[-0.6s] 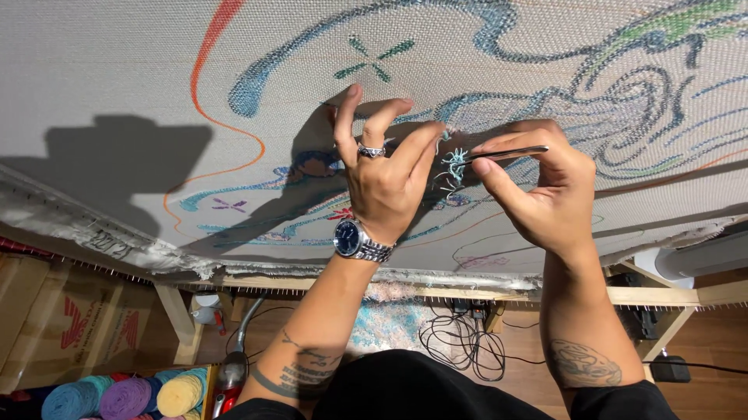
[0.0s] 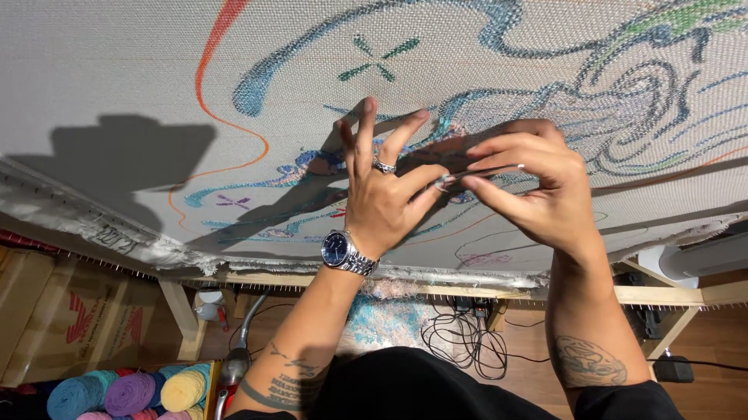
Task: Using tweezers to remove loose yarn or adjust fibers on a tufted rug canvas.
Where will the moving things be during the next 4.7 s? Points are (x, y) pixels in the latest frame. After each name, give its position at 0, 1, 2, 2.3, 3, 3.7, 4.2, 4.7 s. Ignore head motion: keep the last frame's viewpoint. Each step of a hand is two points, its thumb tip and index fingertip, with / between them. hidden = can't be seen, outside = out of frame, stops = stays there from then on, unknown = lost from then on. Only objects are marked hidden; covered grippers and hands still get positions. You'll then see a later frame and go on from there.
metal tweezers: (489, 171) (556, 161) (564, 176) (573, 173) (545, 165) (459, 153) (468, 154) (456, 163)
left hand: (446, 177)/(443, 174) (446, 193)/(428, 168) (481, 151)/(483, 142) (480, 189)/(468, 188) (443, 144)/(426, 96) (436, 136)/(427, 88) (430, 138)/(427, 88) (431, 139)/(426, 86)
right hand: (468, 188)/(477, 173) (536, 171)/(549, 160) (543, 171)/(555, 175) (553, 172)/(563, 173) (530, 157)/(546, 150) (447, 140)/(451, 148) (453, 140)/(468, 153) (441, 155)/(451, 164)

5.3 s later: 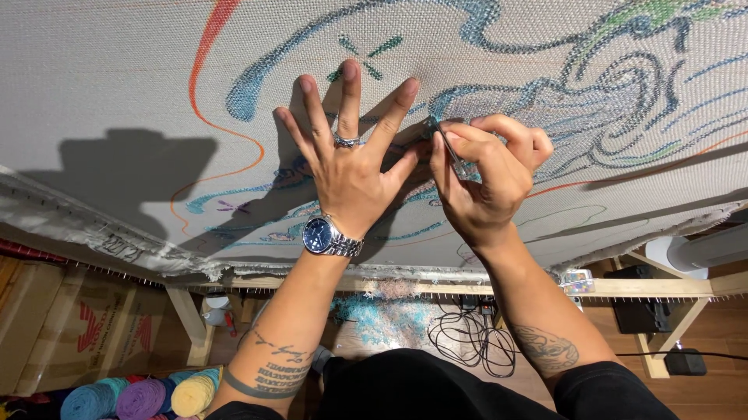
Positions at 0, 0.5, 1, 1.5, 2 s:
metal tweezers: (451, 152) (447, 153) (448, 179) (450, 153) (452, 155)
right hand: (439, 135)/(443, 144) (433, 139)/(445, 150) (429, 164)/(443, 178) (436, 137)/(440, 146) (438, 143)/(451, 153)

